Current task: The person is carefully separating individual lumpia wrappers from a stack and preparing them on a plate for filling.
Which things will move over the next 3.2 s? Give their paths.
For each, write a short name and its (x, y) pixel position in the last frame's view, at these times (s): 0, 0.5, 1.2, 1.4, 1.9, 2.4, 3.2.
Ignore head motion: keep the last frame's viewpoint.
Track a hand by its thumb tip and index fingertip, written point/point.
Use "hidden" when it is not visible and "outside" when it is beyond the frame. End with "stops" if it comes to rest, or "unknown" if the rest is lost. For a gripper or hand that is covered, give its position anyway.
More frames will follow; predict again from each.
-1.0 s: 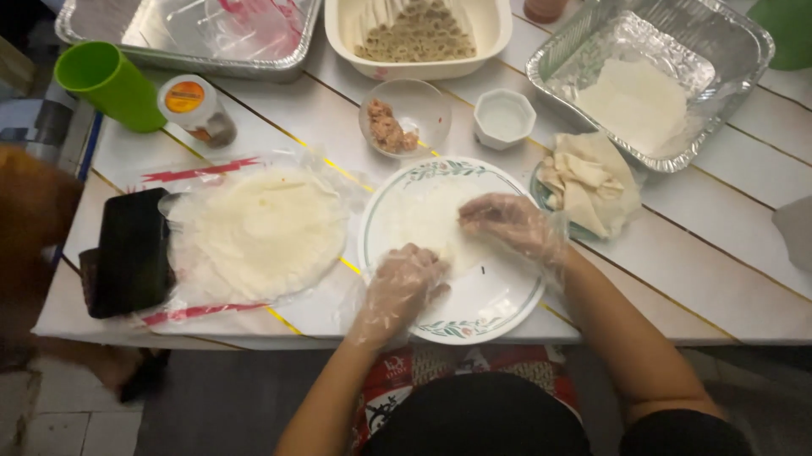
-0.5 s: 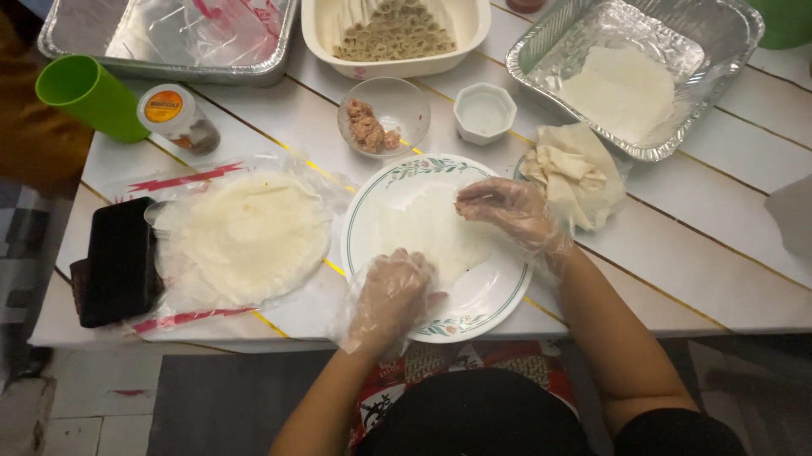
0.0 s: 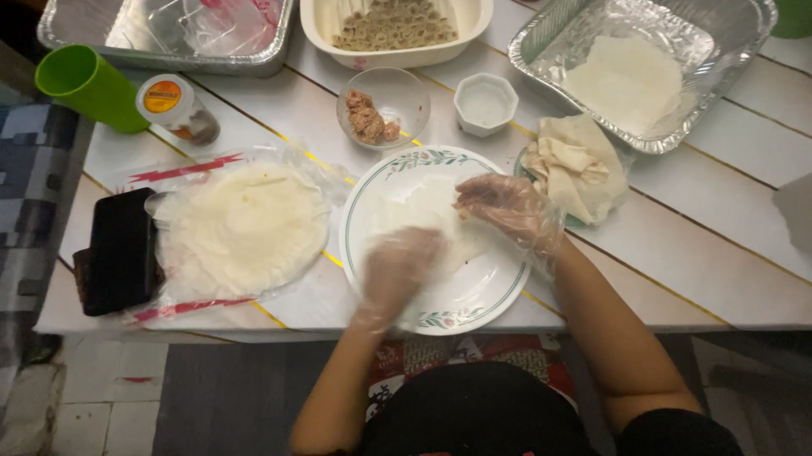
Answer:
small portion of pink meat filling: (463, 206) (430, 241) (433, 243) (430, 246) (426, 245) (432, 242) (438, 244)
left hand: (440, 252)/(439, 247) (390, 268)/(386, 269) (409, 281)/(398, 289) (419, 258)/(411, 250) (434, 253)/(428, 245) (439, 267)/(430, 243) (420, 254)/(423, 246)
right hand: (459, 214)/(453, 195) (433, 246)/(432, 229) (477, 240)/(471, 220) (444, 240)/(440, 232) (441, 247)/(441, 239) (436, 248)/(434, 239) (445, 245)/(439, 241)

